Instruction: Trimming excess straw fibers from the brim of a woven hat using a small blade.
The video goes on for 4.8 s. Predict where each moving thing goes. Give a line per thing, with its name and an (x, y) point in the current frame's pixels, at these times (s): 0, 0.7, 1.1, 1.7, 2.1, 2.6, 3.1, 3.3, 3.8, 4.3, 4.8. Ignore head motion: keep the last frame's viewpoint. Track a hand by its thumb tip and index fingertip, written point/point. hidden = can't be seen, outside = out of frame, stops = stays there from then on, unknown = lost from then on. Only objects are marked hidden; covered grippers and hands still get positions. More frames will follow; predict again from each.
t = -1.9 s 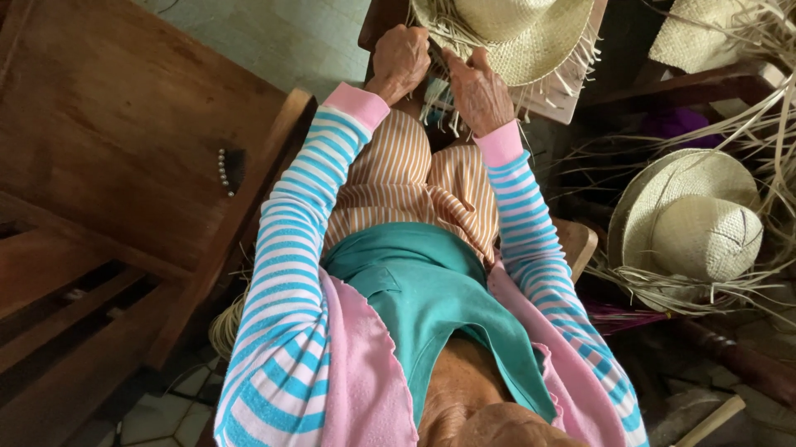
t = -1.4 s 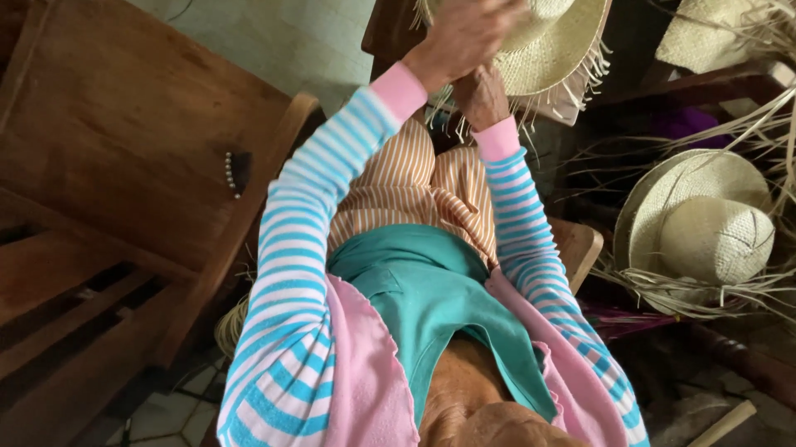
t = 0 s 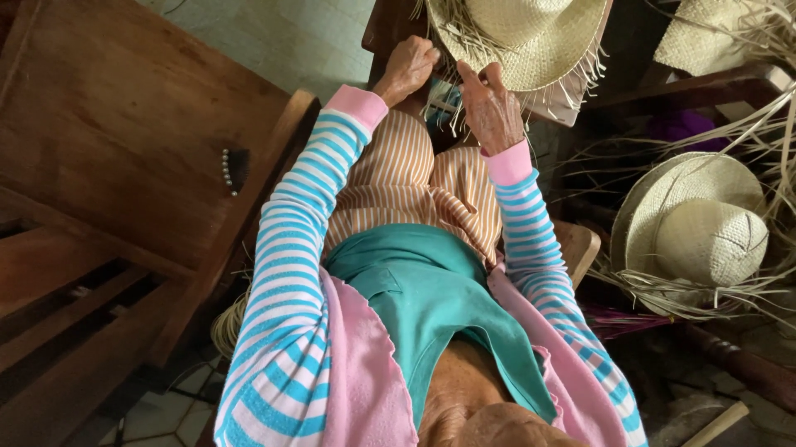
small knife: (455, 67) (444, 59) (451, 26) (441, 61) (446, 66) (451, 74) (454, 72) (453, 65) (448, 66) (450, 66) (439, 63)
left hand: (427, 53)/(421, 64) (430, 51)/(424, 60) (422, 41)/(422, 51) (418, 39)/(413, 52) (466, 52)/(456, 48) outside/(466, 24) (432, 66)/(426, 69) (432, 57)/(418, 48) (421, 56)/(415, 59) (427, 53)/(419, 61) (421, 48)/(418, 62)
right hand: (470, 84)/(464, 65) (465, 81)/(452, 60) (467, 62)/(461, 36) (461, 83)/(447, 61) (452, 72)/(448, 58) (457, 90)/(448, 72) (471, 99)/(467, 78) (468, 90)/(464, 66) (474, 89)/(459, 66) (471, 84)/(460, 63) (456, 80)/(447, 63)

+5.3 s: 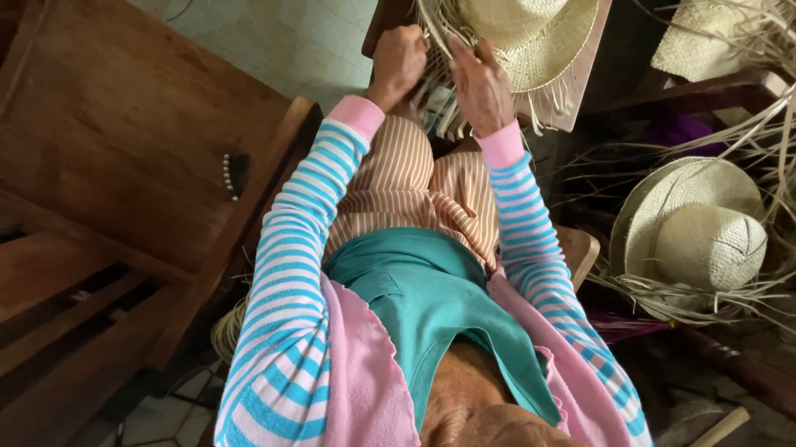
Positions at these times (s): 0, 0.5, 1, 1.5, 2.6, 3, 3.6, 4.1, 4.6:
small knife: (445, 32) (444, 60) (454, 53) (465, 47) (459, 53) (455, 53) (461, 50) (467, 48) (458, 65)
left hand: (419, 43)/(419, 54) (411, 41)/(400, 50) (470, 45)/(463, 50) unknown
right hand: (457, 60)/(448, 38) (459, 81)/(451, 62) (447, 75)/(454, 86) (460, 102)/(474, 58) (474, 81)/(465, 54) (471, 79)/(460, 57) (457, 81)/(451, 68) (477, 83)/(474, 56) (474, 92)/(465, 68)

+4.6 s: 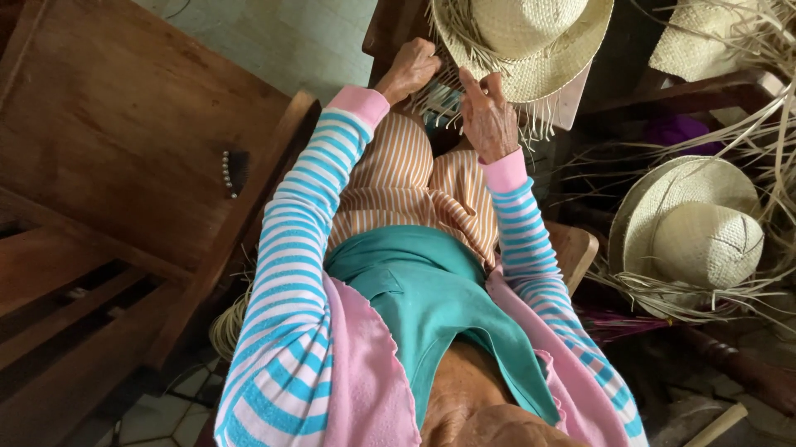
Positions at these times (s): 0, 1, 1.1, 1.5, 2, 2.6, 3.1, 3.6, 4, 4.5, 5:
left hand: (433, 63)/(425, 60) (417, 58)/(418, 66) (432, 57)/(429, 62) (445, 54)/(438, 57) (422, 51)/(414, 61) (424, 53)/(422, 59) (465, 54)/(456, 64) (484, 40)/(474, 17) (432, 75)/(418, 63) (425, 60)/(423, 72) (486, 54)/(490, 50)
right hand: (472, 93)/(463, 70) (470, 91)/(462, 68) (468, 91)/(460, 69) (458, 75)/(450, 54) (466, 96)/(458, 70) (460, 91)/(451, 70) (452, 79)/(451, 66) (468, 86)/(464, 60) (470, 104)/(463, 79) (473, 99)/(465, 72) (462, 94)/(455, 77)

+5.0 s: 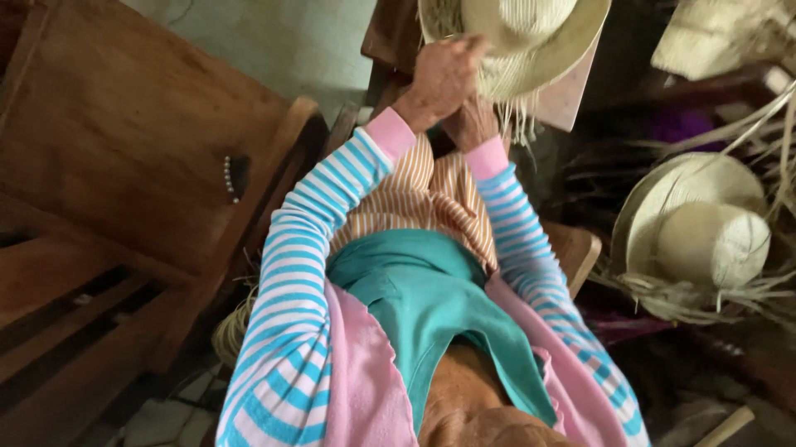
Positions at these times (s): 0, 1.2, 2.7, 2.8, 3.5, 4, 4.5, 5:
woven straw hat: (520, 32) (518, 21) (525, 22) (520, 24) (536, 23) (537, 25) (528, 24) (524, 27)
small knife: hidden (454, 61) (456, 59) (469, 50) (481, 47) (465, 54) (456, 57) (463, 50)
left hand: (483, 48)/(487, 44) (430, 56)/(418, 45) (482, 12)/(471, 5) (460, 22)/(447, 21) (438, 51)/(426, 43) (437, 43)/(430, 51) (436, 50)/(431, 59) (449, 51)/(450, 47)
right hand: (460, 89)/(452, 72) (478, 86)/(466, 61) (467, 79)/(460, 60) (475, 85)/(476, 57) (482, 82)/(486, 53) (483, 82)/(473, 59) (472, 84)/(465, 60) (468, 69)/(458, 41)

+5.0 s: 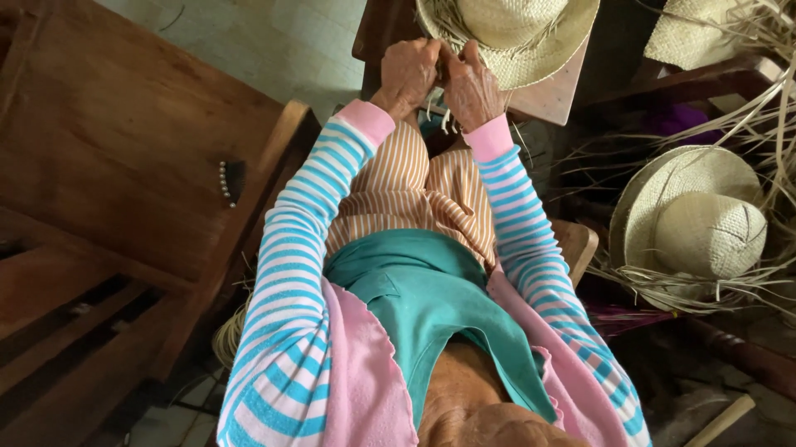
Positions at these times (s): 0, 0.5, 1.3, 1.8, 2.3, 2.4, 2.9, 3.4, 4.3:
small knife: (450, 53) (457, 46) (444, 62) (455, 56) (466, 50) (481, 55) (470, 40) (444, 55) (440, 58)
left hand: (437, 54)/(437, 50) (476, 21)/outside (418, 51)/(415, 65) (445, 57)/(434, 61) outside/(447, 12) (425, 9)/outside (434, 51)/(408, 42) (427, 47)/(413, 49) (418, 46)/(416, 55)
right hand: (456, 71)/(445, 44) (468, 68)/(459, 44) (469, 86)/(456, 63) (452, 73)/(447, 56) (455, 94)/(457, 33) (483, 85)/(492, 32) (466, 77)/(481, 41) (467, 84)/(453, 60) (457, 85)/(450, 61)

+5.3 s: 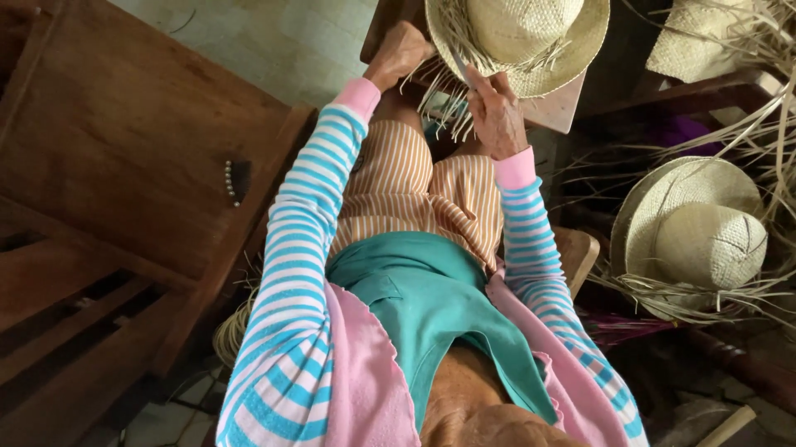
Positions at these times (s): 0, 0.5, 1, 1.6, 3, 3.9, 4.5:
small knife: (461, 62) (452, 68) (447, 67) hidden (445, 67) (461, 66) (445, 82)
left hand: (425, 55)/(415, 54) (431, 67)/(414, 67) (433, 62)/(428, 62) (507, 31)/(512, 18) (428, 61)/(423, 72) (427, 68)/(419, 67) (424, 78)/(415, 74)
right hand: (474, 92)/(470, 66) (473, 97)/(462, 74) (471, 92)/(458, 71) (458, 82)/(459, 91) (464, 91)/(454, 69) (474, 93)/(470, 72) (474, 105)/(457, 84)

